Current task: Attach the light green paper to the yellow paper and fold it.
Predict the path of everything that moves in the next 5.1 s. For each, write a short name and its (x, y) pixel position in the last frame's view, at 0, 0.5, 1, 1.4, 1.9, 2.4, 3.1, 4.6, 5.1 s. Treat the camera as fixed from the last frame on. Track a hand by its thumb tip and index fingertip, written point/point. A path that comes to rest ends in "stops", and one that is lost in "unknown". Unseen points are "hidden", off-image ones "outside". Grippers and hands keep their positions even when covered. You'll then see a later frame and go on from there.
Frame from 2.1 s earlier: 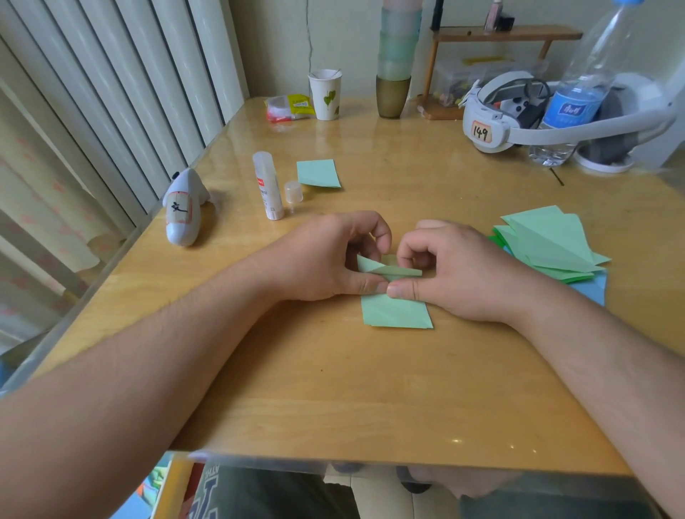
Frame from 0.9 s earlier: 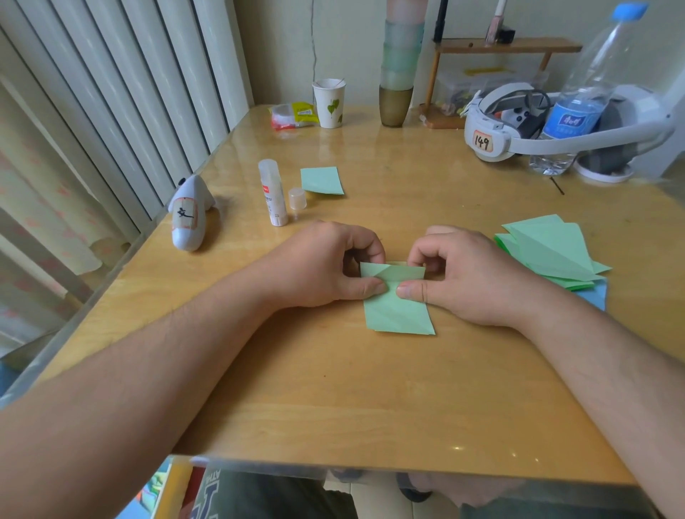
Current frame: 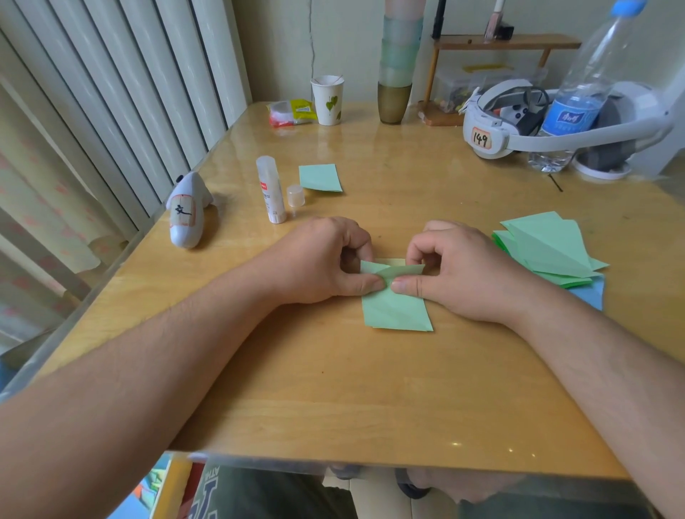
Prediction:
left hand: (378, 282)/(364, 272) (382, 284)/(365, 271) (382, 279)/(376, 263) (377, 277)/(372, 261) (376, 270)/(375, 259) (377, 266)/(380, 258) (376, 257)/(373, 255) (367, 254)/(364, 236) (384, 301)/(378, 263)
right hand: (389, 286)/(414, 277) (387, 288)/(406, 267) (382, 283)/(396, 264) (391, 277)/(404, 259) (394, 271)/(405, 260) (393, 268)/(406, 260) (381, 259)/(403, 258) (395, 253)/(406, 247) (401, 299)/(398, 245)

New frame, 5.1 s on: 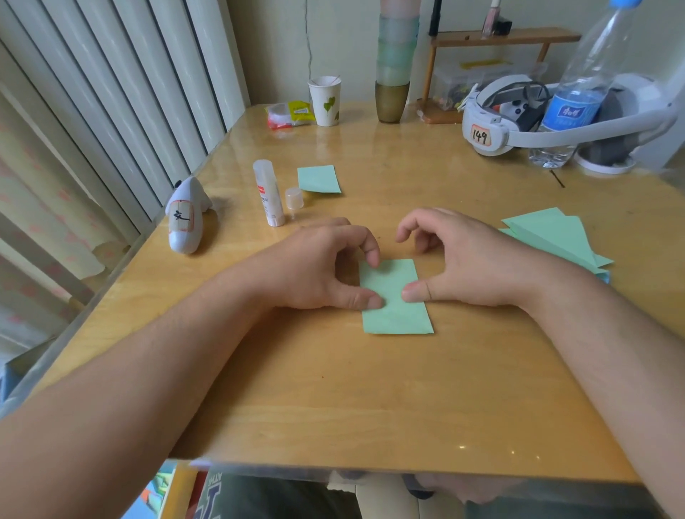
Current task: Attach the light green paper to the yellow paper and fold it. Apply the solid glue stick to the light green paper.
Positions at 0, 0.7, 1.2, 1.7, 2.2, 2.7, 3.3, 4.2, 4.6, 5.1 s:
light green paper with yellow backing: (394, 296) (398, 297) (397, 259) (397, 221) (396, 203) (403, 203) (403, 200) (411, 207) (379, 187) (321, 159)
left hand: (383, 303)/(377, 264) (377, 323)/(388, 297) (369, 247)/(371, 247) (372, 215)/(352, 240) (391, 229)/(354, 172) (385, 236)/(363, 189) (389, 231)/(386, 224) (387, 244)/(389, 242) (354, 212)/(366, 209) (340, 203)/(322, 164)
right hand: (402, 300)/(397, 246) (403, 249)/(401, 243) (425, 190)/(415, 222) (410, 230)/(410, 191) (403, 219)/(421, 172) (419, 199)/(446, 179) (418, 192)/(440, 186) (424, 197)/(440, 161) (394, 206)/(390, 188) (346, 159)/(331, 156)

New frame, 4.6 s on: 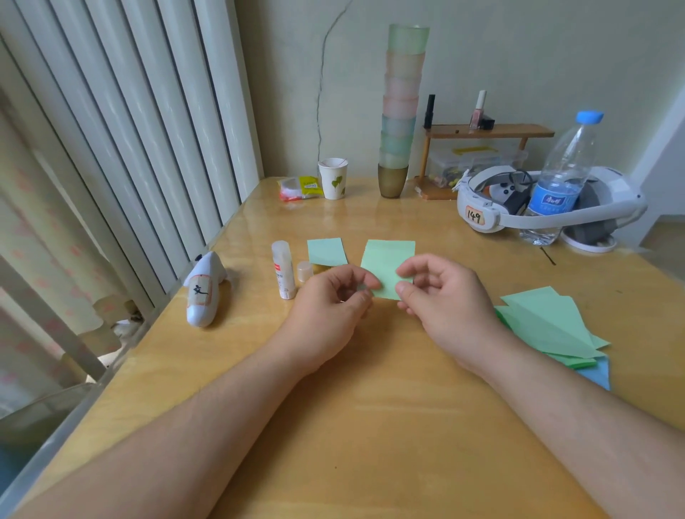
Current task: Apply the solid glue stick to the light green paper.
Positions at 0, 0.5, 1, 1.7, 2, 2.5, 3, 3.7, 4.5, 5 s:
light green paper with yellow backing: (386, 268) (331, 235) (331, 246) (335, 251) stops
light green paper with diagonal crease: (552, 325) (552, 325) (552, 325) (553, 325) (553, 325) (559, 320) (511, 309) (387, 323) (380, 336) (380, 336)
light green paper sheet: (536, 294) (536, 294) (536, 294) (548, 334) (554, 353) (587, 303) (547, 301) (452, 301) (474, 293) (474, 293)
left hand: (364, 291)/(375, 290) (350, 281)/(334, 243) (354, 285)/(354, 256) (430, 323)/(425, 314) (526, 322)/(511, 297) (562, 305)/(513, 284) (467, 280)/(466, 266) (369, 294)/(366, 272) (341, 276)/(348, 260) (299, 274)/(279, 260)
right hand: (400, 287)/(397, 272) (355, 237)/(341, 235) (347, 273)/(346, 269) (487, 285)/(473, 271) (557, 298)/(558, 293) (568, 293)/(571, 284) (521, 283)/(532, 277) (468, 280)/(447, 259) (418, 291)/(417, 277) (386, 315)/(381, 280)

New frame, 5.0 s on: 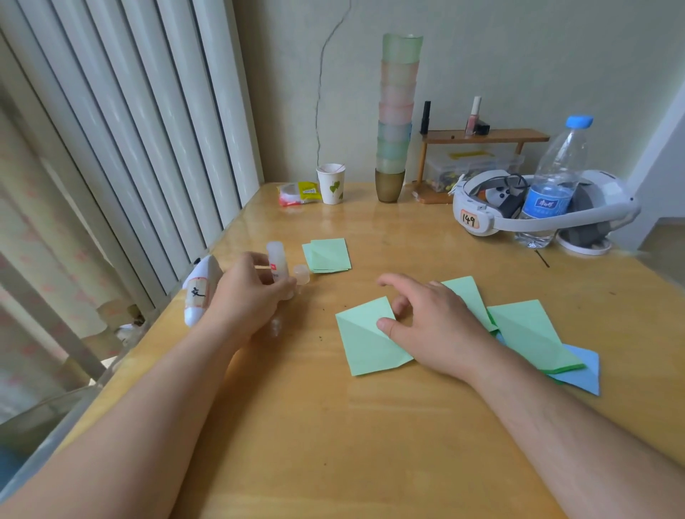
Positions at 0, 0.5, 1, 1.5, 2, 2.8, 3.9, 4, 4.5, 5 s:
light green paper with diagonal crease: (372, 337) (382, 307) (384, 369) stops
white glue stick: (279, 270) (312, 258) (363, 289) (379, 291) (382, 293) (380, 301) (392, 308) (404, 308) (423, 298) (376, 308)
left hand: (295, 276)/(275, 263) (326, 262)/(314, 260) (371, 301)/(363, 292) (383, 305)/(385, 295) (387, 318)/(389, 272) (365, 360)/(336, 309) stops
right hand: (379, 316)/(374, 282) (395, 317)/(403, 313) (419, 332)/(404, 336) (389, 269)/(365, 297) (404, 276)/(370, 285) (353, 296)/(373, 302) (371, 308)/(389, 311) (384, 307)/(403, 311) (406, 296)/(419, 301) (353, 304)/(371, 311)

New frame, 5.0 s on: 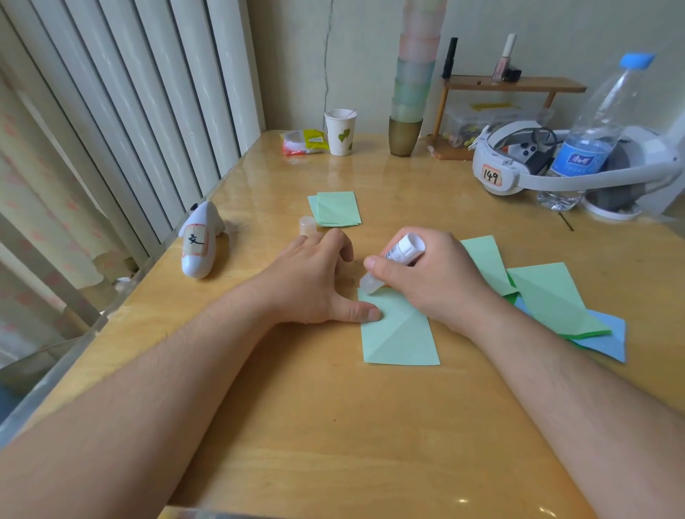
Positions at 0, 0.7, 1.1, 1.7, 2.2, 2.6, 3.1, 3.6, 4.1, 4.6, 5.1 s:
white glue stick: (392, 263) (433, 265) (442, 254) (386, 267) (428, 270) (436, 265) (403, 260) (392, 268) (405, 275) (439, 271) (401, 269)
left hand: (379, 315)/(349, 262) (376, 321)/(349, 263) (375, 321)/(351, 266) (375, 320)/(362, 274) stops
right hand: (366, 258)/(386, 267) (410, 267)/(429, 271) (419, 251)/(433, 255) (364, 268)/(378, 270) (407, 275)/(419, 274) (418, 270)/(425, 270) (382, 259)/(386, 263) (367, 259)/(389, 270) (380, 274)/(397, 277) (418, 271)/(433, 276) (376, 267)/(395, 271)

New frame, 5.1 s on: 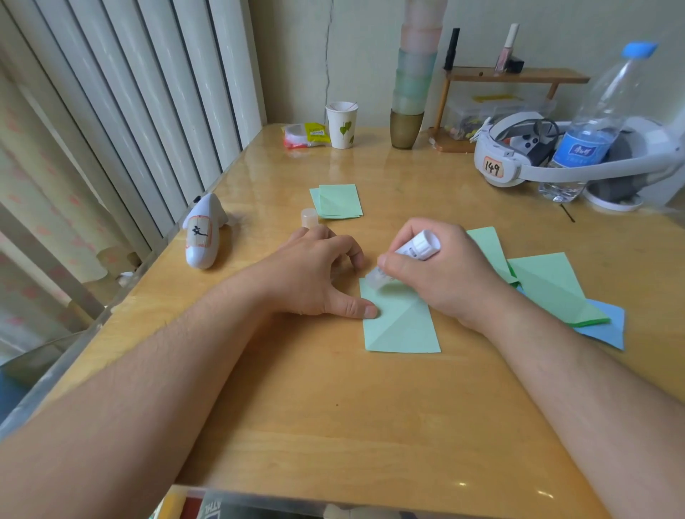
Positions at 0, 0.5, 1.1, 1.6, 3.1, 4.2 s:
white glue stick: (402, 259) (392, 268) (442, 264) (414, 256) (458, 249) (406, 274)
left hand: (375, 314)/(364, 266) (375, 316)/(364, 266) (373, 316)/(366, 266) (375, 317)/(366, 269) (377, 323)/(368, 269) (379, 329)/(368, 270)
right hand: (378, 257)/(396, 260) (368, 268)/(389, 269) (421, 270)/(435, 267) (392, 252)/(406, 256) (435, 252)/(451, 254) (381, 280)/(399, 278)

